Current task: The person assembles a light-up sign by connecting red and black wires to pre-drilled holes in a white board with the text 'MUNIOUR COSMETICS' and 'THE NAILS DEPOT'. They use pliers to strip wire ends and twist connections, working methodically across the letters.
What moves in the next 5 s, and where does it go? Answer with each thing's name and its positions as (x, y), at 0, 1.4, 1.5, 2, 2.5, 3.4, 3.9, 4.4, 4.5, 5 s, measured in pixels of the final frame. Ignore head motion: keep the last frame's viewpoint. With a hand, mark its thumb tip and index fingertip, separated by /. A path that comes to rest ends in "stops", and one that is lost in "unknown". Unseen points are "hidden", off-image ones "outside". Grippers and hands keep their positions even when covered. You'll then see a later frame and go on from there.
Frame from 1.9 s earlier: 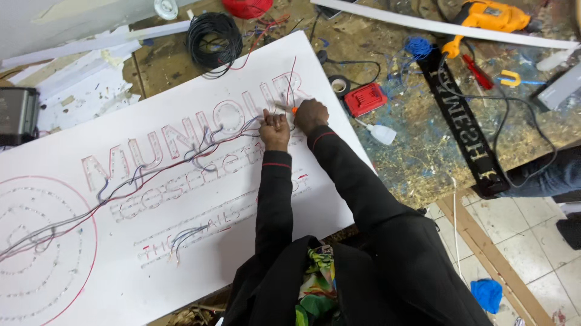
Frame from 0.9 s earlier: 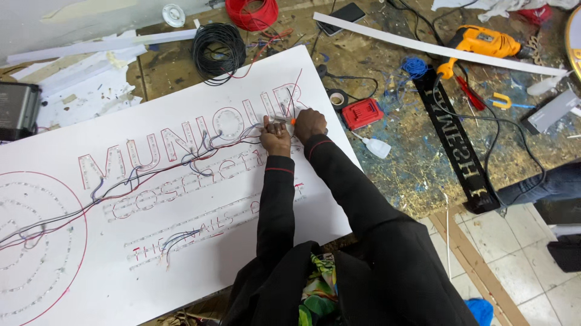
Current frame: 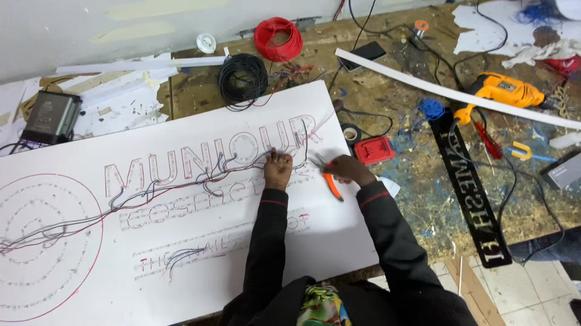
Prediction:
orange-handled pliers: (329, 179) (355, 164) stops
length of red wire: (310, 134) (325, 133) (326, 132) (324, 132) (323, 135) (323, 129) (324, 138) (322, 135) (324, 138) (325, 142)
short black wire: (305, 138) (305, 138) (305, 138) (305, 138) (305, 138) (305, 138) (307, 134) (306, 126) (312, 125) (313, 130)
left hand: (264, 148)/(273, 139) (309, 135)/(305, 132) (308, 136)/(307, 131) (309, 134)/(307, 129) (310, 133)/(309, 131) (299, 148)/(300, 149) (293, 146)/(288, 144) (308, 151)/(310, 151) (307, 145)/(311, 146) (310, 148)/(309, 143)
right hand: (319, 173)/(330, 180) (329, 126)/(327, 129) (328, 125)/(323, 129) (317, 128)/(321, 130) (313, 129)/(319, 130) (313, 151)/(316, 155) (296, 151)/(300, 154) (304, 148)/(306, 153) (304, 151)/(306, 154) (304, 152)/(310, 158)

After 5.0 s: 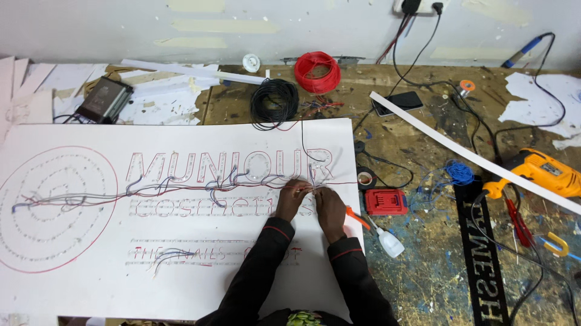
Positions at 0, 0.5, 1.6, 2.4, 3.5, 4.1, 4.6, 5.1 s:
length of red wire: (337, 184) (338, 184) (334, 179) (334, 178) (339, 178) (339, 174) (337, 174) (336, 167)
short black wire: (327, 170) (334, 177) (324, 173) (340, 183) (339, 179) (336, 178) (330, 177) (328, 182)
right hand: (312, 189)/(317, 197) (310, 190)/(313, 194) (307, 184)/(313, 182) (304, 187)/(306, 183) (310, 192)/(311, 193) (309, 191)/(312, 187) (310, 190)/(311, 187) (312, 195)/(315, 195)

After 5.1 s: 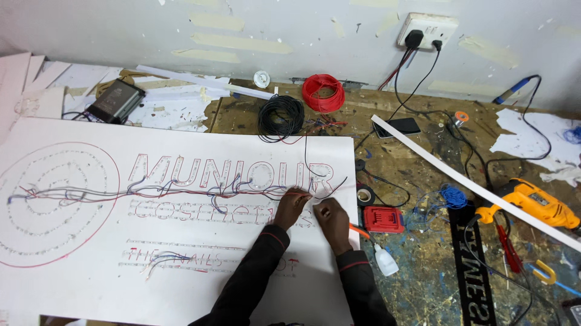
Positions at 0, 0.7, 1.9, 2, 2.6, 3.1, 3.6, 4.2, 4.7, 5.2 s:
short black wire: (335, 189) (340, 193) (340, 189) (343, 191) (342, 186) (344, 192) (348, 197) (341, 192) (346, 195) (347, 199)
right hand: (313, 206)/(316, 207) (309, 196)/(310, 193) (311, 200)/(313, 198) (311, 200)/(312, 198) (314, 199)/(316, 199) (316, 201)/(312, 198) (309, 199)/(311, 201) stops

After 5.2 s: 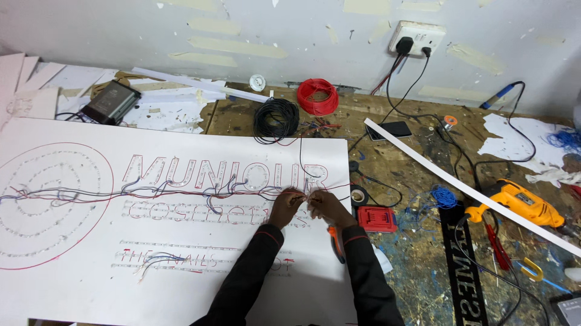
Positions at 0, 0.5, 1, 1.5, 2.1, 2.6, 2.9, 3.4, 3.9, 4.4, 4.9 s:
length of red wire: (332, 187) (332, 188) (331, 187) (330, 189) (329, 191) (331, 190) (336, 180) (326, 178) (332, 172) (334, 169) (337, 169)
short black wire: (340, 199) (340, 193) (341, 194) (338, 197) (338, 196) (338, 190) stops
left hand: (312, 196)/(312, 193) (311, 195)/(311, 191) (311, 194)/(311, 191) (310, 191)/(311, 191) (312, 201)/(311, 189) (308, 200)/(308, 198) (304, 194)/(309, 192) (306, 183)/(312, 185) (306, 182)/(309, 186) (315, 189)/(310, 189) (310, 187)/(311, 187)
right hand: (306, 204)/(302, 203) (305, 199)/(303, 197) (317, 200)/(317, 198) (303, 200)/(302, 200) (319, 204)/(319, 200) (325, 192)/(321, 189) (322, 199)/(320, 192) (302, 195)/(303, 195) (305, 187)/(306, 187) (303, 185)/(306, 186) (308, 183)/(309, 185)

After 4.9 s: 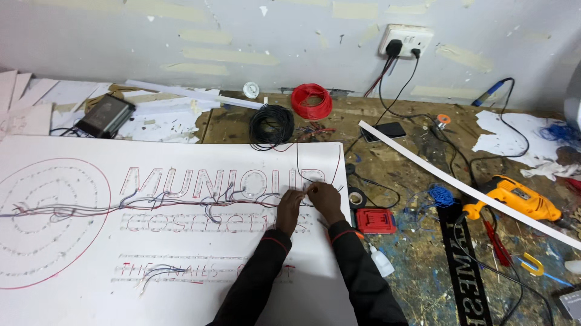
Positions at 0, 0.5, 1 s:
length of red wire: (335, 172) (329, 173) (323, 170)

